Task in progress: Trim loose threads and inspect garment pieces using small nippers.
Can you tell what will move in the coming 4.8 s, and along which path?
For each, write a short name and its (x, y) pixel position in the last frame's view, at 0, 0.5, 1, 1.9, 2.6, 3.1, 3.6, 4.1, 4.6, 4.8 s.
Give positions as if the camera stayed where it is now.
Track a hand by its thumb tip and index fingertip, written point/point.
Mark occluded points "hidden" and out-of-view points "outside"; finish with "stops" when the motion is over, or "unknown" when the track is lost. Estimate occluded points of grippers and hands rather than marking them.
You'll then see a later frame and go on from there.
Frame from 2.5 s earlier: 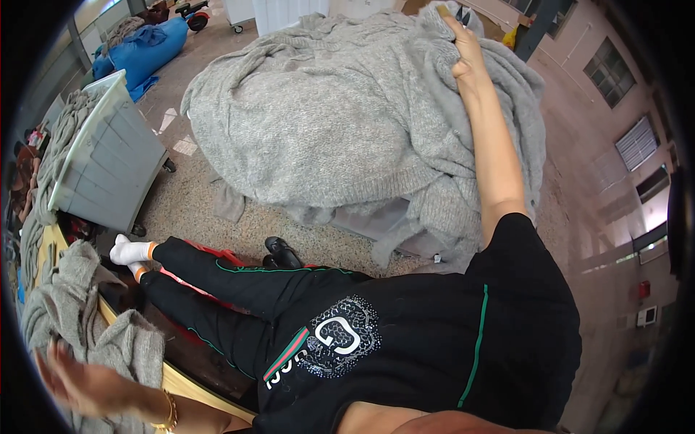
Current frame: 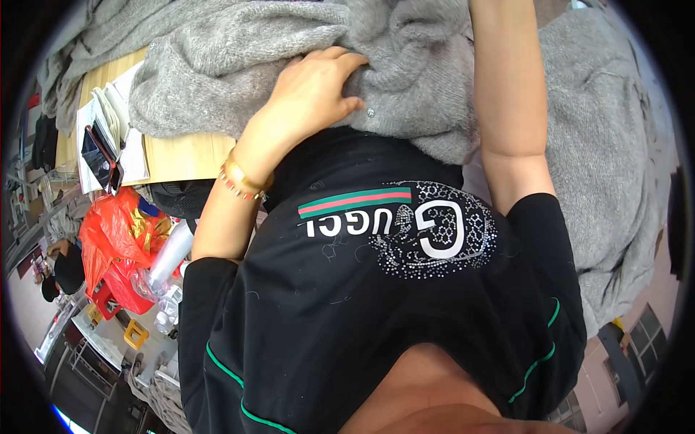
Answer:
gray knit cardigan with sparkly buttons: (418, 71) (405, 68) (394, 66) (417, 73) (410, 64) (415, 64) (426, 68) (252, 32) (365, 43) (365, 55)
left hand: (356, 97)/(357, 66) (387, 47)/(386, 56) outside outside/(377, 6) outside/(372, 7) outside/(373, 11) (386, 42)/(374, 36) unknown

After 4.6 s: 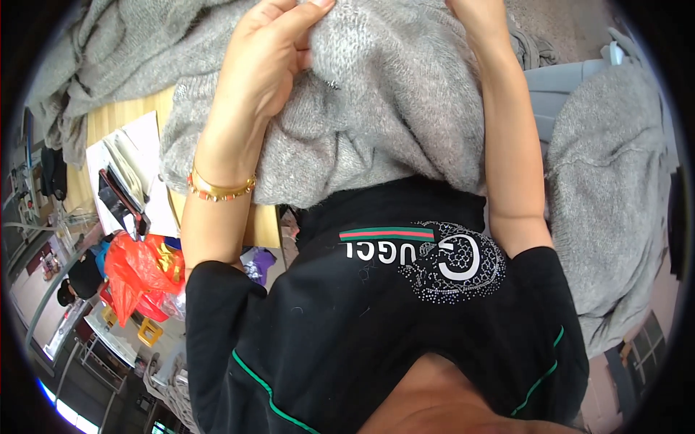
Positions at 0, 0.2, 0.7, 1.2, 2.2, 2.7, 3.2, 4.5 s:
small black thread nippers: hidden (437, 22) (434, 23) (420, 116) (643, 122) hidden (600, 75) (381, 39)
gray knit cardigan with sparkly buttons: (396, 81) (396, 94) (403, 91) (404, 74) (450, 84) outside (131, 16) (131, 16)
gray knit cardigan with sparkly buttons: (288, 152) (288, 152) (288, 152) (288, 152) (288, 152) (288, 152) (288, 152) (320, 132)
left hand: outside outside (355, 13)/outside (324, 3)/outside (539, 131)/(566, 11) unknown
right hand: outside (400, 26)/(397, 32) (406, 31)/(393, 32) (398, 143)/(401, 133) (610, 123)/(607, 83) unknown

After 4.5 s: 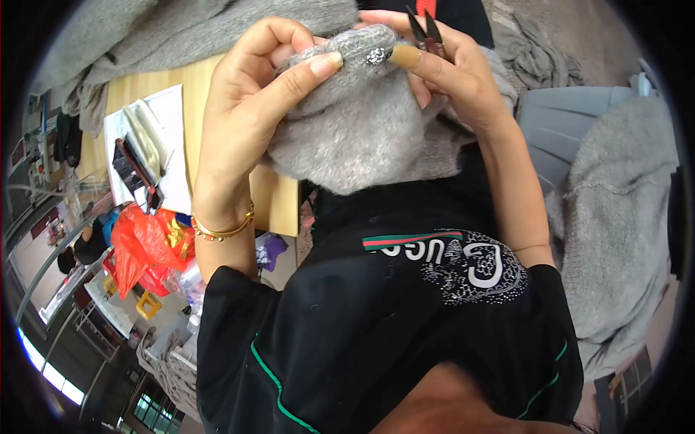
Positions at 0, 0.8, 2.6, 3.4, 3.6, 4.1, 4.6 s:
small black thread nippers: (427, 35) (504, 53) hidden hidden hidden (502, 54) (403, 86)
gray knit cardigan with sparkly buttons: (358, 119) (377, 113) (410, 98) (401, 109) (411, 112) (389, 127) (380, 135)
left hand: (327, 61)/(315, 50) (327, 54)/(348, 47) (329, 49)/(368, 25) (340, 82)/(363, 54) (354, 101)/(381, 81) (357, 69)/(364, 63) (342, 50)/(349, 44)
right hand: (401, 52)/(373, 21) (480, 59)/(458, 44) (540, 60)/(531, 52) (528, 62)/(514, 51) (532, 62)/(521, 55) (490, 53)/(480, 42) (392, 111)/(374, 75)

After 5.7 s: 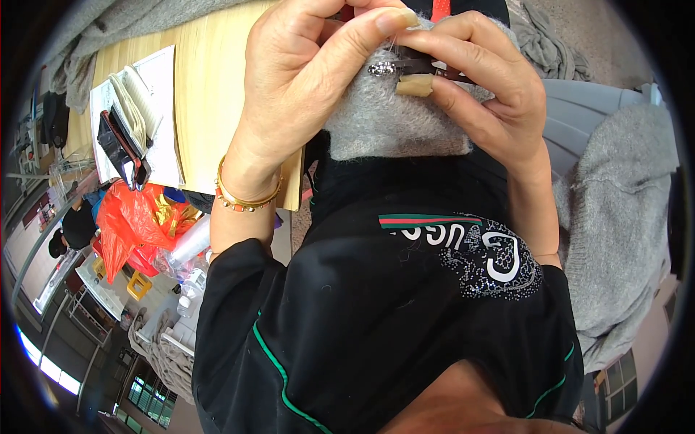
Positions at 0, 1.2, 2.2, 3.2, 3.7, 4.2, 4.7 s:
small black thread nippers: (424, 65) (495, 62) hidden hidden hidden hidden (648, 231)
gray knit cardigan with sparkly buttons: (396, 114) (416, 103) (423, 93) hidden hidden hidden hidden
gray knit cardigan with white label: (619, 217) (619, 217) (619, 217) (619, 217) (619, 217) (619, 217) (621, 232)
left hand: (403, 16)/(406, 18) (396, 103)/(401, 38) (356, 137)/(401, 114) unknown
right hand: (428, 85)/(407, 33) (465, 80)/(456, 36) (503, 39)/(500, 27) unknown

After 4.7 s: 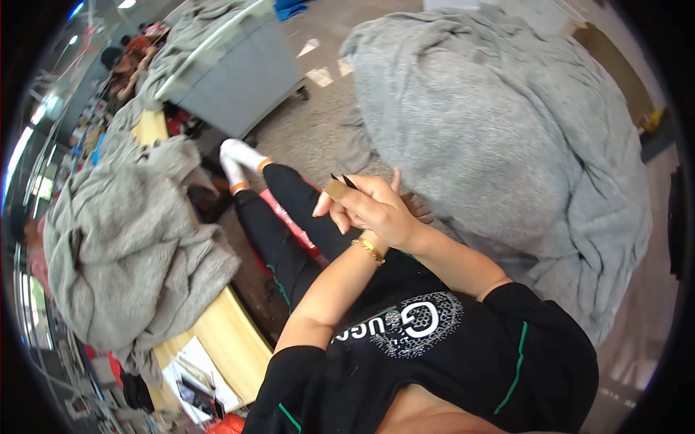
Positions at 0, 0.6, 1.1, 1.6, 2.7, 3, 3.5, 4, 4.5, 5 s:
small black thread nippers: (345, 184) (374, 186) (356, 203) (333, 251) (311, 301) (300, 331) (316, 309) (347, 212) (271, 154) (217, 122)
gray knit cardigan with white label: (467, 141) (351, 180) (330, 251) (365, 231) (329, 235) (294, 285) (311, 290) (321, 284) (312, 265) (299, 238)
left hand: (406, 172)/(418, 182) (160, 227)/(167, 212) (135, 331)/(139, 319) (192, 323)/(189, 323) (155, 265)/(151, 243) (213, 366)/(214, 350) (252, 290)/(250, 278) (274, 294)/(269, 292) (275, 283)/(276, 266) (244, 254)/(256, 235)
right hand: (333, 187)/(322, 213) (354, 189)/(330, 153) (337, 214)/(337, 184) (315, 269)/(339, 271) (305, 331)/(329, 319) (303, 349)/(316, 332) (312, 323)/(311, 318) (343, 227)/(338, 223) (265, 170)/(256, 162) (219, 141)/(210, 134)

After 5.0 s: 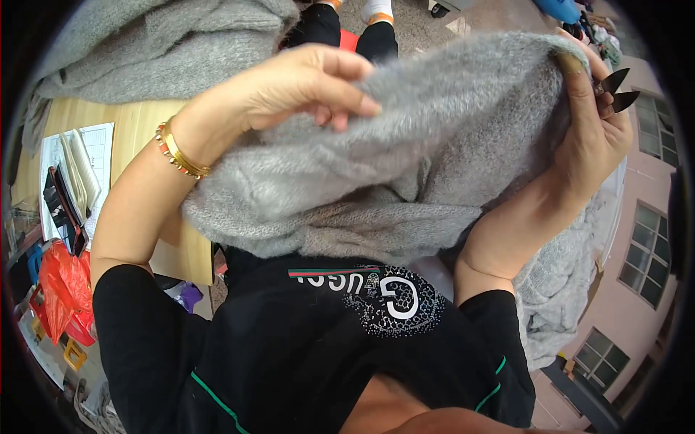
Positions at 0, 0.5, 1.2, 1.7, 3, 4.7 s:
small black thread nippers: (614, 92) (341, 222) (338, 111) (345, 118) (297, 128) (305, 131)
gray knit cardigan with white label: (402, 152) (322, 142) (295, 172) (299, 184) (296, 192) (294, 189)
left hand: (363, 110)/(379, 96) (239, 99)/(262, 72) (263, 110)/(272, 81) (267, 124)/(276, 110) (258, 112)/(262, 104) (260, 112)/(259, 106)
right hand: (576, 66)/(574, 42) (341, 241)/(321, 227) (299, 137)/(295, 93) (308, 139)/(301, 122) (317, 141)/(292, 112) (312, 140)/(295, 113)

